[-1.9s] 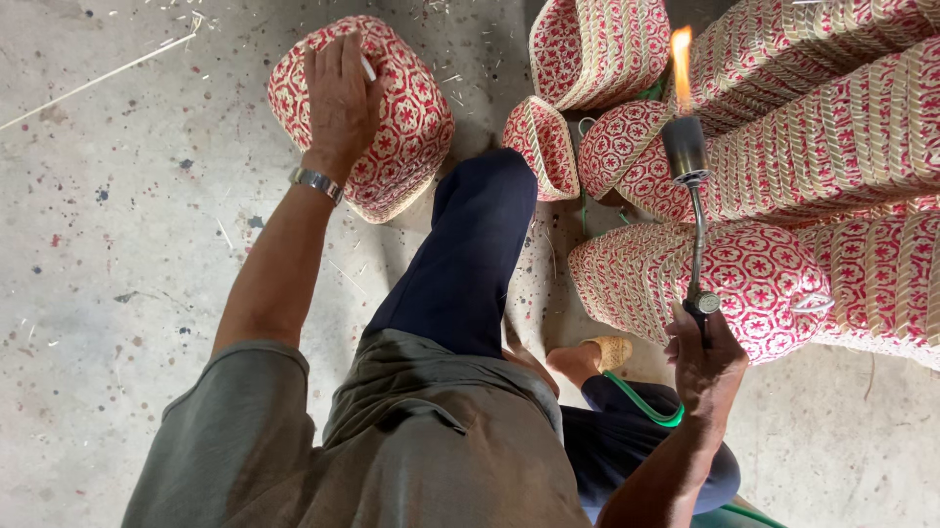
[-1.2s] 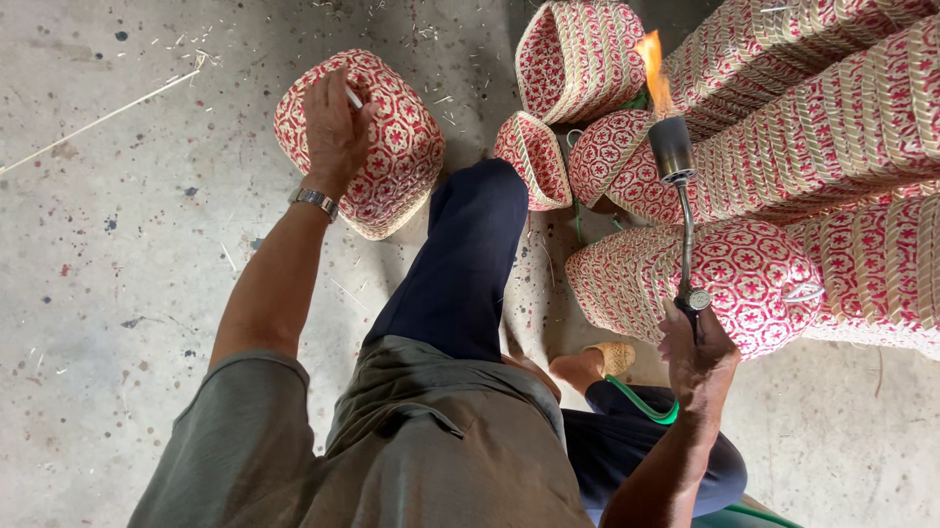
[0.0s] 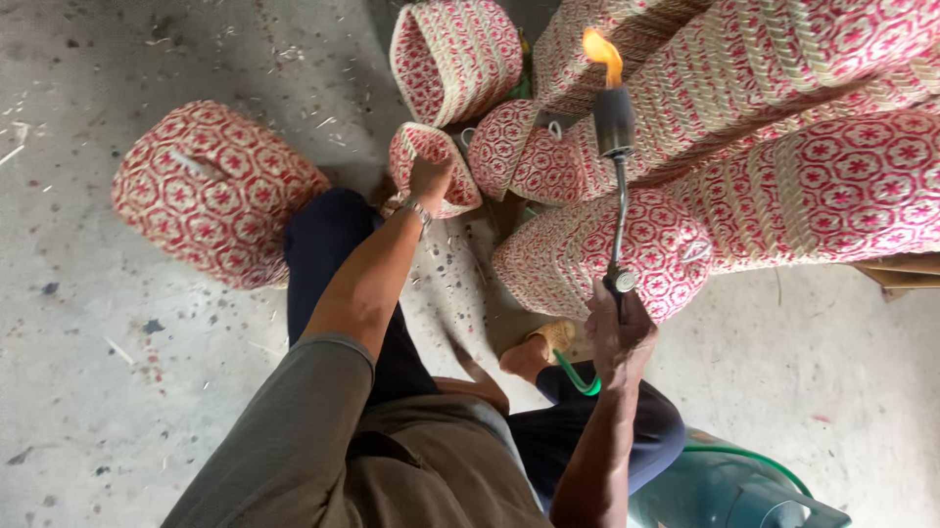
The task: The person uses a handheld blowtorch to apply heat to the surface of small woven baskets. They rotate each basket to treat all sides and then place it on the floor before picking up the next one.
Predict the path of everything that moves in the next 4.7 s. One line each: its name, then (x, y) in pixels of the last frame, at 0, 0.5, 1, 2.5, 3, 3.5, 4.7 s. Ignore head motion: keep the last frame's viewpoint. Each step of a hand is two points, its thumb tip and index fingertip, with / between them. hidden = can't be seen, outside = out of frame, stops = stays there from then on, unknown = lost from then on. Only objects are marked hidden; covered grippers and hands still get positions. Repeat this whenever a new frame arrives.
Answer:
handheld gas blowtorch: (621, 208) (609, 214) (586, 221) (566, 277) (553, 293) (598, 279) (628, 269)
red patterned woven basket with loop: (433, 169) (414, 174) (426, 171) (451, 114) (444, 90) (453, 92) (481, 135)
left hand: (461, 148)/(423, 150) (423, 192)/(387, 196) (422, 206)/(396, 204) (433, 222)/(400, 178) (427, 216)/(394, 178) (421, 206)/(392, 158) (402, 161)/(416, 127)
right hand: (600, 286)/(595, 291) (599, 291)/(595, 281) (580, 295)/(577, 299) (578, 358)/(589, 340) (580, 366)/(586, 340) (610, 349)/(620, 341) (626, 342)/(633, 337)

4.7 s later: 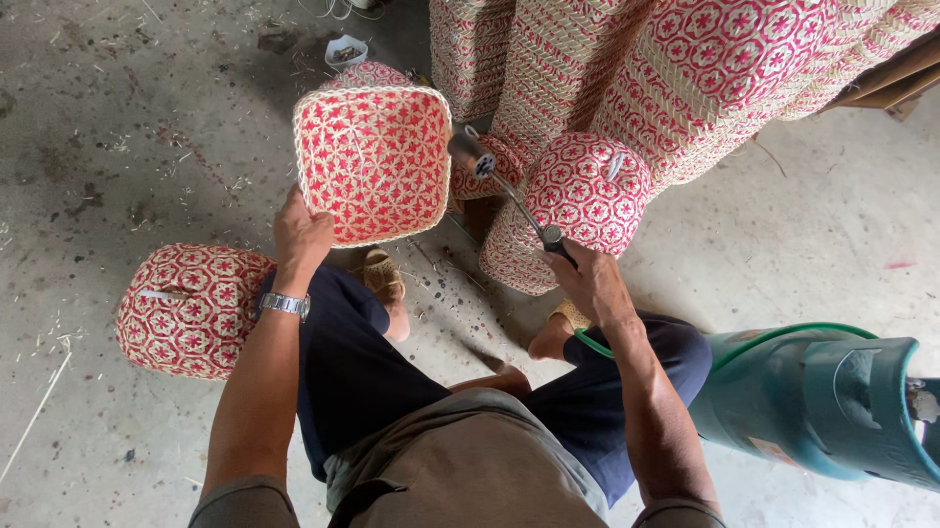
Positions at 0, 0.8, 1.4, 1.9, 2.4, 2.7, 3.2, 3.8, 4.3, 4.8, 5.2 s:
handheld gas blowtorch: (517, 202) (522, 205) (498, 191) (505, 180) (568, 152) (583, 123) (519, 139) (450, 237) (455, 248) (481, 242) (499, 219)
red patterned woven basket with loop: (373, 164) (377, 183) (399, 191) (433, 197) (463, 201) (492, 243) (480, 259) (423, 181) (373, 159) (329, 148) (340, 151)
left hand: (318, 211)/(316, 182) (306, 187)/(296, 170) (334, 172)/(329, 175) (370, 215)/(363, 207) (444, 275)/(445, 266) (418, 262)/(391, 244) (418, 274)/(426, 268) (386, 242)/(384, 228) (358, 235)/(356, 222) (345, 227)/(345, 220) (338, 227)/(346, 218)
right hand: (546, 260)/(556, 255) (552, 257)/(559, 271) (536, 248)/(543, 265) (528, 246)/(537, 262) (534, 232)/(558, 245) (566, 204)/(587, 207) (533, 218)/(563, 222) (489, 280)/(491, 260) (503, 303)/(505, 274) (527, 295)/(532, 273) (537, 277)/(546, 261)

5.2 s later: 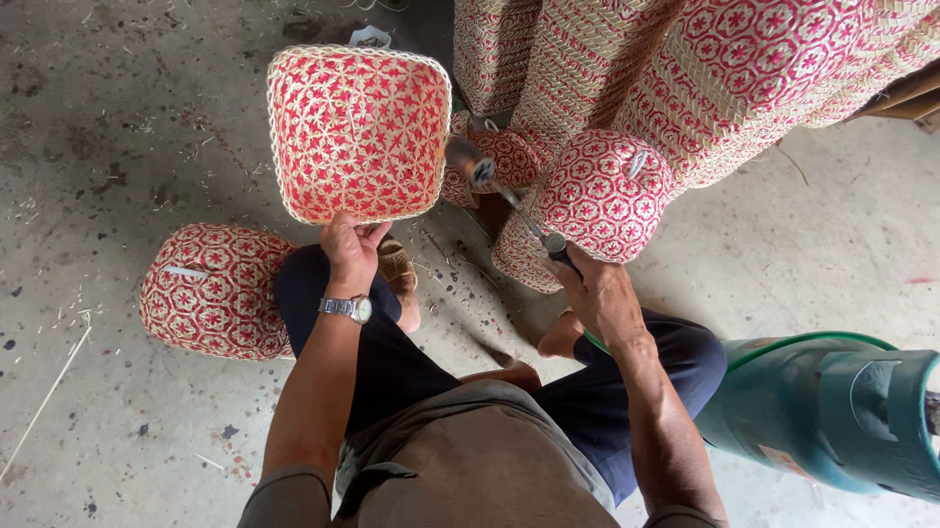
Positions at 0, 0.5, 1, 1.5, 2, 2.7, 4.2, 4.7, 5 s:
handheld gas blowtorch: (517, 208) (532, 193) (474, 215) (550, 213) (562, 207) (485, 198) (549, 204) (540, 194) (562, 187)
red patterned woven basket with loop: (360, 135) (379, 145) (426, 154) (399, 137) (383, 147) (435, 176) (405, 159) (396, 161) (382, 162)
left hand: (354, 211)/(363, 202) (352, 217)/(357, 212) (380, 214)/(380, 202) (344, 183)/(345, 182) (305, 141)/(305, 156) (373, 155)/(366, 165) (372, 150)/(374, 153) (352, 150)/(353, 156) (316, 145)/(316, 151)
right hand: (553, 268)/(563, 253) (564, 255)/(573, 243) (508, 253)/(516, 236) (579, 276)/(587, 275) (595, 269)/(595, 299) (524, 259)/(532, 247) (580, 262)/(578, 272) (596, 253)/(584, 261) (611, 243)/(603, 255)

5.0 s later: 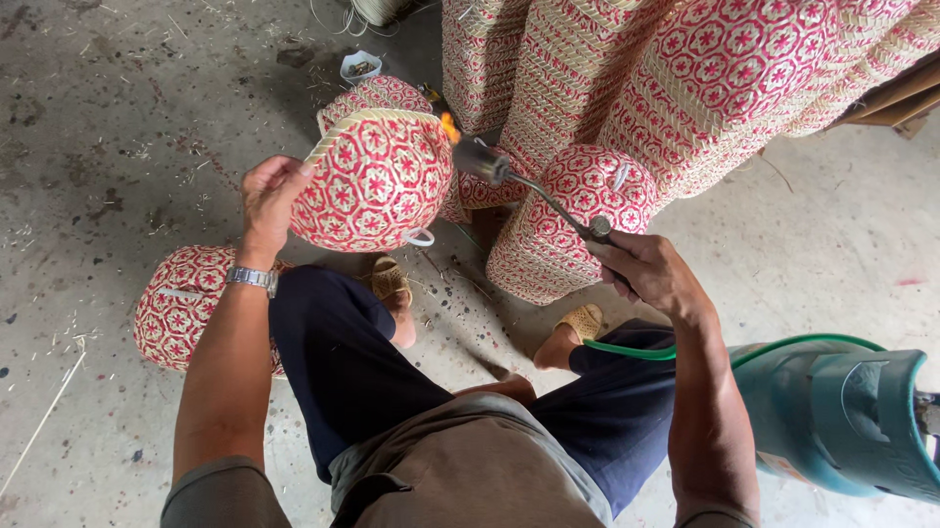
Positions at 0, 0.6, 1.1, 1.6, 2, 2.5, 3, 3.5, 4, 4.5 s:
handheld gas blowtorch: (546, 197) (546, 188) (538, 202) (512, 226) (497, 232) (532, 206) (534, 190) (524, 160) (498, 230) (501, 218)
red patterned woven basket with loop: (373, 180) (340, 165) (323, 132) (331, 127) (350, 130) (346, 128) (345, 136) (384, 164) (370, 154) (334, 148)
left hand: (308, 168)/(308, 173) (248, 179)/(273, 159) (258, 180)/(284, 159) (260, 174)/(291, 146) (282, 172)/(301, 148) (271, 161)/(292, 138) (274, 158)/(286, 166) (331, 175)/(336, 182) (319, 168)/(328, 162) (266, 178)/(293, 158)
right hand: (597, 248)/(591, 261) (594, 245)/(597, 270) (584, 259)/(583, 281) (567, 281)/(559, 282) (553, 288)/(545, 284) (573, 265)/(575, 286) (583, 242)/(579, 255) (574, 212)/(571, 230) (560, 275)/(551, 264) (557, 271)/(551, 270)

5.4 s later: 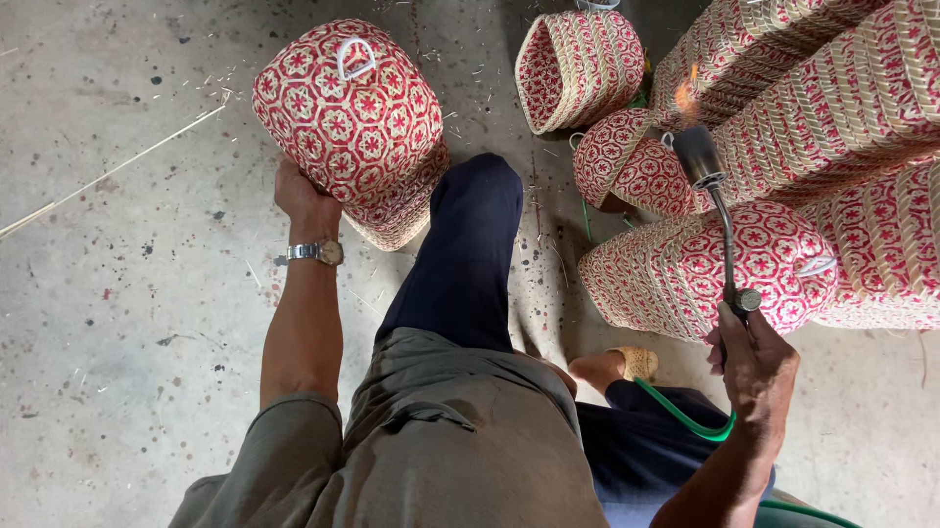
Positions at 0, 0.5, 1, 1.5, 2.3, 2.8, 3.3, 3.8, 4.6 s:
handheld gas blowtorch: (726, 232) (727, 234) (739, 232) (800, 235) (757, 176) (726, 193) (721, 197) (725, 199) (737, 196)
red patterned woven basket with loop: (347, 110) (364, 125) (371, 131) (361, 128) stops
red patterned woven basket with loop: (654, 179) (654, 179) (654, 179) (654, 179) (654, 179) (622, 173) (617, 174) (619, 159) (630, 132)
red patterned woven basket with loop: (605, 153) (605, 153) (605, 153) (605, 153) (605, 153) (586, 138) (573, 147) stops
left hand: (287, 154)/(296, 142) (328, 130)/(295, 110) (399, 164)/(340, 83) (389, 138)/(330, 66) (611, 197)/(603, 203) (594, 177)/(597, 187) (593, 192)/(582, 190) (656, 187)/(649, 175) (614, 124)/(608, 130)
right hand: (725, 312)/(712, 323) (724, 317)/(711, 333) (732, 319)/(718, 327) (766, 317)/(751, 322) (728, 252)/(723, 248) (711, 261)/(720, 250) (705, 262)/(713, 252) (709, 260)/(723, 249) (715, 258)/(724, 249)

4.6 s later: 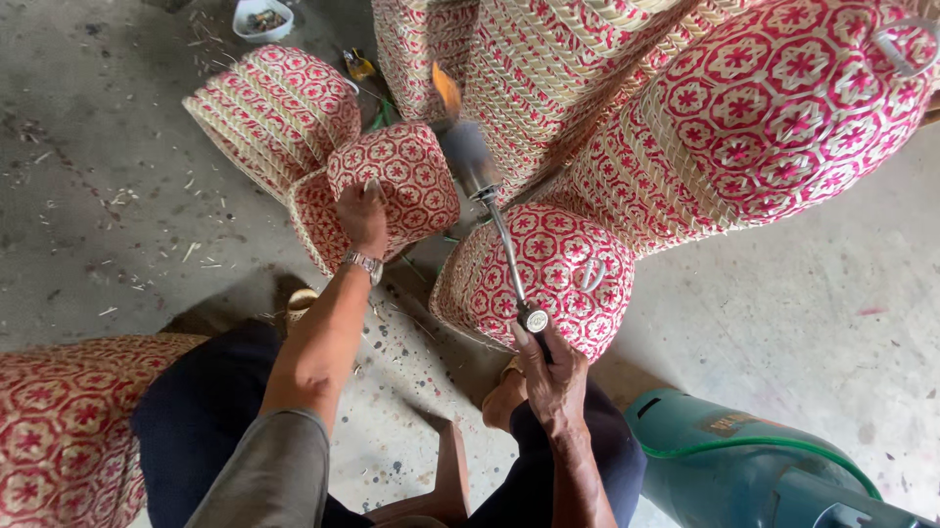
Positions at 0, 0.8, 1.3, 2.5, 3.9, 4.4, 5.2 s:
handheld gas blowtorch: (507, 246) (484, 354) (506, 413) (597, 411) (583, 411) (526, 442) (518, 429)
red patterned woven basket with loop: (394, 182) (268, 179) (231, 225) (289, 424) (221, 229) (258, 228) (174, 213)
left hand: (373, 182)/(374, 189) (148, 190)/(167, 184) (55, 228)/(65, 205) (121, 369)/(139, 327) (195, 265)/(231, 238) (166, 267)/(172, 248) (175, 275)/(188, 269)
right hand: (518, 335)/(526, 311) (514, 449)/(522, 430) (549, 508)/(551, 474) (669, 512)/(650, 493) (653, 506)/(647, 520) outside/(600, 516) (594, 510)/(578, 495)

